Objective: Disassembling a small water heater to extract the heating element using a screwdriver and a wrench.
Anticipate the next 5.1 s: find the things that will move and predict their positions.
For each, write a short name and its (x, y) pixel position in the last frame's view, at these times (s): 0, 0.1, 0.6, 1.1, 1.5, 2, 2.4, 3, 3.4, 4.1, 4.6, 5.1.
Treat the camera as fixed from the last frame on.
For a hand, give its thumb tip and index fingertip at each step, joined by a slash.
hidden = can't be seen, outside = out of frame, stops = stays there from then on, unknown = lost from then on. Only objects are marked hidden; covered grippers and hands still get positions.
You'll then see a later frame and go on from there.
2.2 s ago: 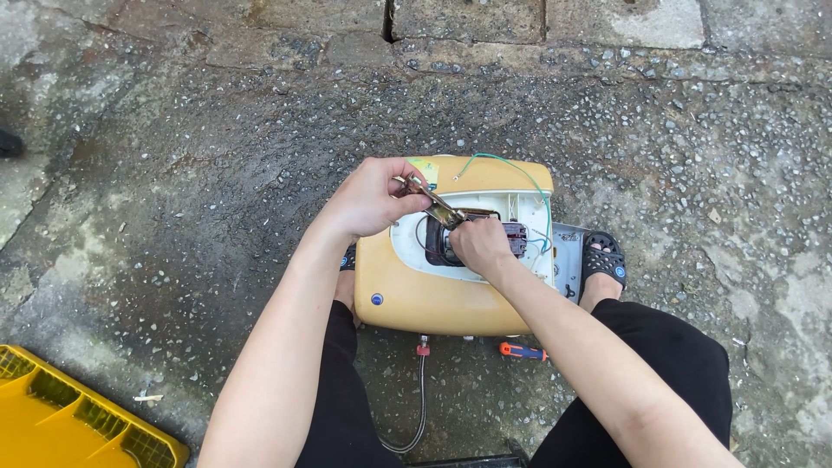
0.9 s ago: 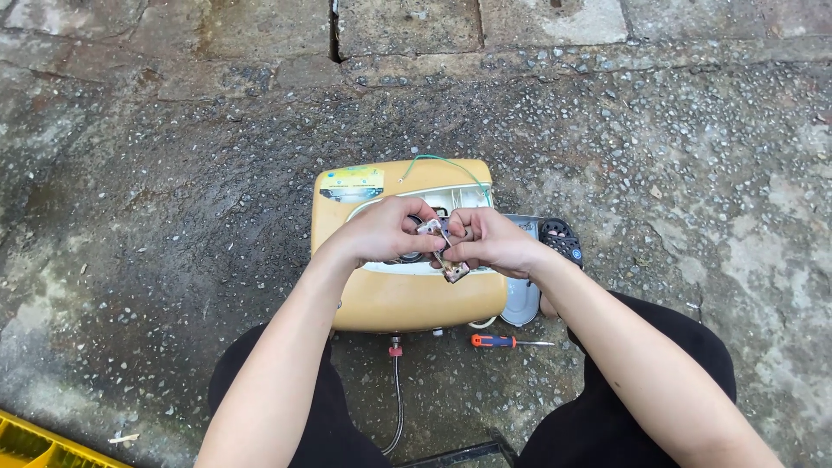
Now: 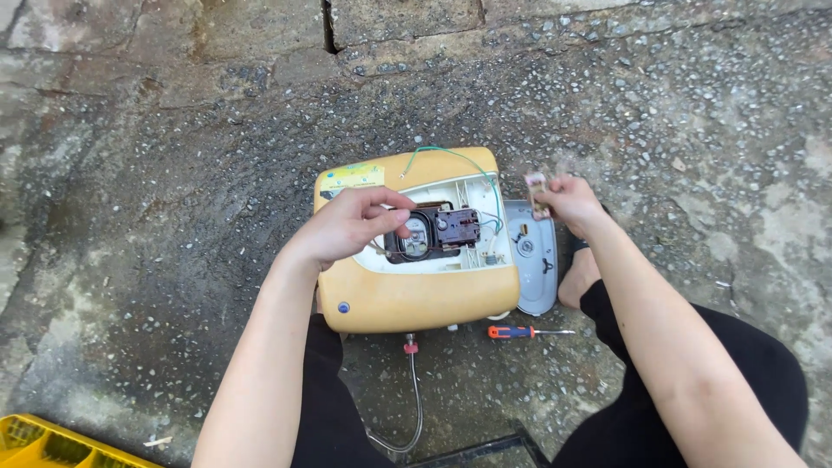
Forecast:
brass-coloured metal bracket: (537, 195) (547, 223) (522, 240) (507, 241) (509, 244) (511, 244) (511, 242) (506, 241) (499, 240) stops
small silver wrench: hidden hidden hidden hidden hidden (397, 229) (365, 240) (332, 250) (323, 238) (321, 244) (328, 247) (338, 241)
heating element with oval metal flange: (415, 237) (415, 237) (415, 237) (415, 237) (415, 237) (415, 237) (415, 237) (415, 237) (401, 265) stops
left hand: (403, 217)/(409, 207) (408, 218)/(415, 210) (421, 236)/(433, 231) (420, 241)/(429, 235) (419, 237)/(428, 233) (419, 233)/(429, 230) (413, 230)/(425, 223) (382, 260)/(385, 262) (372, 268)/(377, 274) (368, 272)/(373, 275) (389, 288)/(382, 281) (385, 273)/(387, 275)
right hand: (532, 199)/(546, 196) (546, 227)/(555, 228) (524, 236)/(525, 239) (506, 242)/(516, 245) (511, 248)/(510, 248) (517, 245)/(517, 239) (528, 242)/(525, 232) (497, 201)/(494, 186) (420, 282)/(421, 272) (422, 278)/(426, 267) (429, 272)/(428, 266) (425, 270)/(428, 266)

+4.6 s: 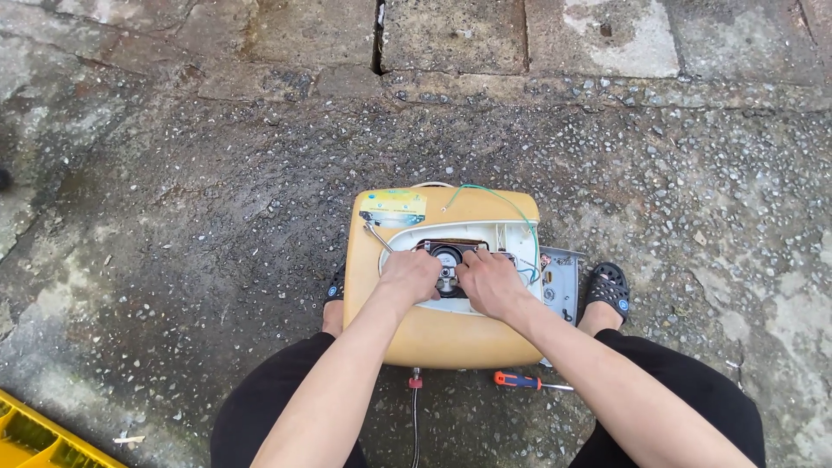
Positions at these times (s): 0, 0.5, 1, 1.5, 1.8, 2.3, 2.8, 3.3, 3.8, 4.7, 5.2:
small silver wrench: (380, 239) (389, 235) (379, 228) (382, 228) (383, 229) (372, 229) (380, 232) (399, 240) (400, 238) (405, 240) (399, 237)
left hand: (431, 287)/(424, 280) (428, 273)/(428, 276) (423, 256)/(425, 257) (423, 263)/(422, 268) (429, 276)/(424, 270) (416, 265)/(417, 264) (424, 266)/(422, 261) (433, 273)/(435, 273) (432, 273)/(433, 276) (433, 275)/(430, 277) (410, 245)/(419, 242)
right hand: (472, 279)/(470, 274) (470, 276)/(472, 273) (470, 263)/(473, 263) (470, 266)/(474, 262) (503, 234)/(507, 231) (473, 274)/(476, 268) (459, 275)/(463, 271) (461, 278)/(466, 276) (458, 277)/(461, 277) stops

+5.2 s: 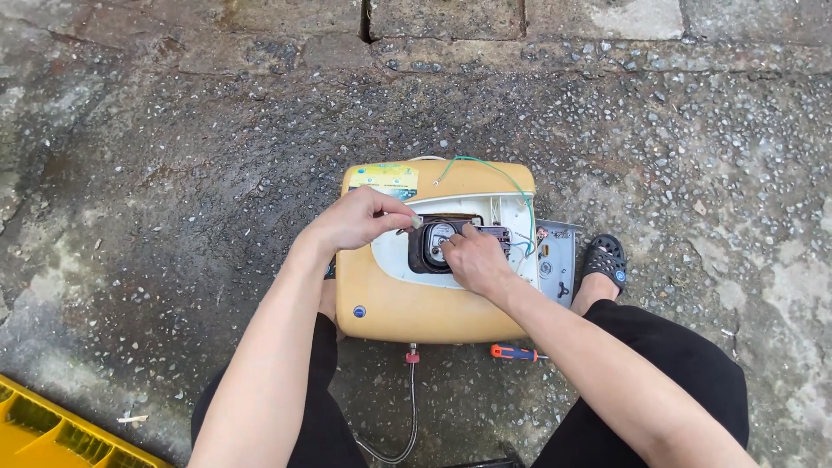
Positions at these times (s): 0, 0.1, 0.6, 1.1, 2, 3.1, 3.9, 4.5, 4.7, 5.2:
left hand: (404, 224)/(413, 220) (404, 224)/(414, 222) (397, 271)/(405, 267) (396, 294)/(393, 291) (433, 241)/(432, 244) (437, 237)/(434, 240) (432, 230)/(432, 238) (433, 227)/(431, 237) (431, 227)/(429, 236) (430, 227)/(426, 232)
right hand: (459, 258)/(453, 251) (459, 258)/(454, 251) (450, 252)/(455, 250) (449, 256)/(454, 255) (449, 256)/(454, 257) (452, 261)/(455, 260) (450, 257)/(452, 256) (449, 252)/(452, 250) (444, 251)/(448, 251) (440, 254)/(442, 252)

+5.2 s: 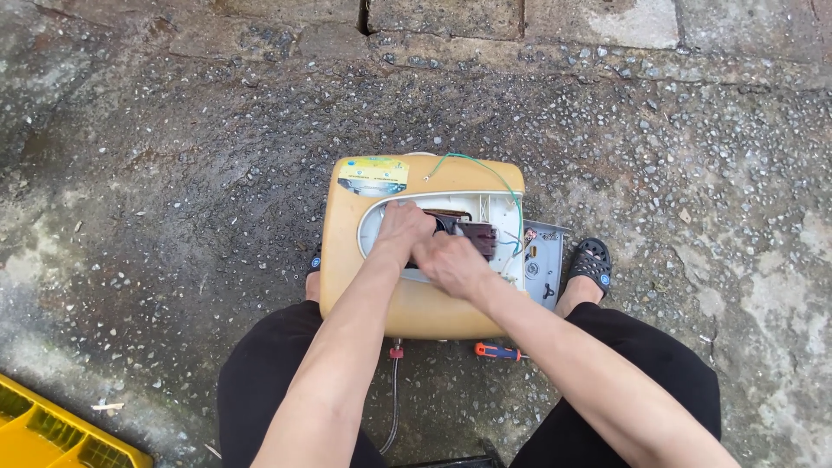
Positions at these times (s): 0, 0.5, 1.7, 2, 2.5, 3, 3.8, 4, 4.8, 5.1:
black oval rubber gasket: hidden (430, 247) (430, 239) (427, 234) (423, 232) (426, 239) (431, 240) stops
left hand: (422, 225)/(418, 231) (423, 231)/(419, 231) (419, 245)/(413, 246) (422, 246)/(413, 248) (424, 241)/(417, 244) (421, 236)/(417, 241) (425, 234)/(420, 238) stops
right hand: (432, 253)/(433, 251) (451, 233)/(458, 237) (452, 219)/(447, 216) (438, 241)/(444, 220) (432, 235)/(446, 223) (432, 238)/(437, 231) (441, 227)/(441, 218) (441, 223)/(440, 216) (442, 235)/(438, 227) (443, 237)/(433, 229)

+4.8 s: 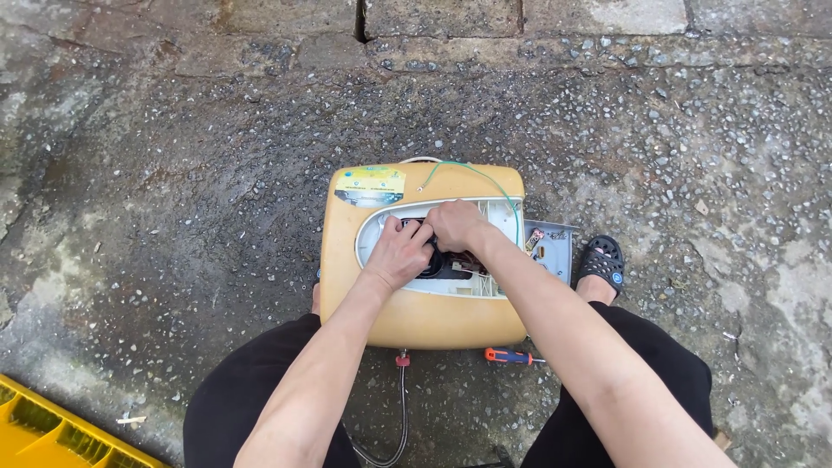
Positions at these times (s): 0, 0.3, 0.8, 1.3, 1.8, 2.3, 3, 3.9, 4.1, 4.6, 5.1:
black oval rubber gasket: (430, 251) (431, 254) (428, 254) (430, 255) (430, 265) (388, 202) (385, 217) (384, 223) (388, 222) (395, 223) (370, 223)
dark purple thermostat with wires: (468, 264) (468, 264) (468, 264) (468, 264) (468, 264) (468, 264) (468, 264) (468, 264) (468, 264) (461, 247) (461, 249)
left hand: (426, 241)/(419, 251) (427, 241)/(420, 251) (425, 240)/(420, 248) (424, 243)/(414, 253) (433, 246)/(429, 251) (372, 213)/(373, 196) (379, 216)/(365, 185) (362, 220)/(352, 199) (368, 216)/(355, 194) (389, 211)/(380, 186) (413, 228)/(410, 226)
right hand: (445, 243)/(441, 234) (445, 245)/(436, 237) (443, 243)/(440, 233) (447, 243)/(438, 239) (444, 243)/(445, 245) (433, 251)/(437, 254) (437, 251)/(438, 250) (435, 244)/(437, 244) (439, 248)/(441, 248) (444, 255)/(444, 255) (443, 249)/(445, 254)

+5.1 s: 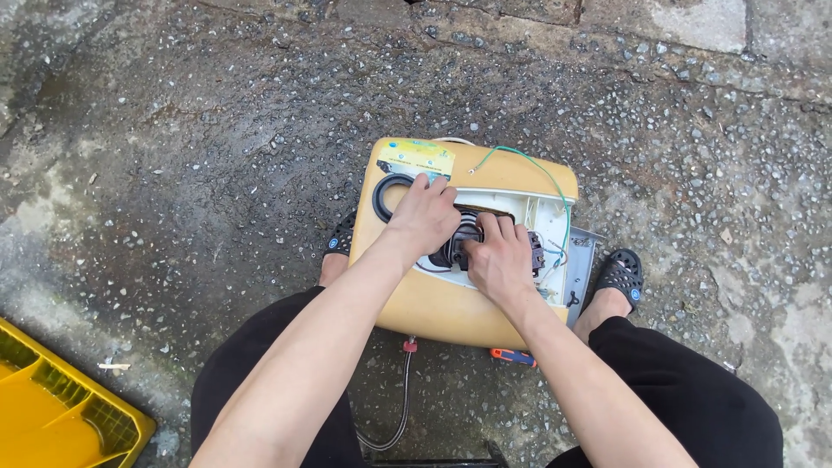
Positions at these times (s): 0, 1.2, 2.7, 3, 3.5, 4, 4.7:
dark purple thermostat with wires: (530, 254) (545, 250) (540, 268) (579, 274) (649, 243) (636, 246) hidden
heating element with oval metal flange: (465, 237) (466, 241) (458, 245) (455, 244) (439, 249) (437, 251) (427, 250)
left hand: (443, 219)/(440, 217) (461, 240)/(456, 243) (465, 234)/(459, 233) (467, 234)/(457, 233) (458, 230)/(441, 239) (445, 243)/(435, 242) (439, 239)/(434, 237)
right hand: (472, 246)/(471, 251) (469, 243)/(476, 253) (512, 290)/(537, 289) (516, 297)/(545, 293) (526, 294)/(544, 287) (508, 272)/(516, 267) (472, 244)/(477, 242)

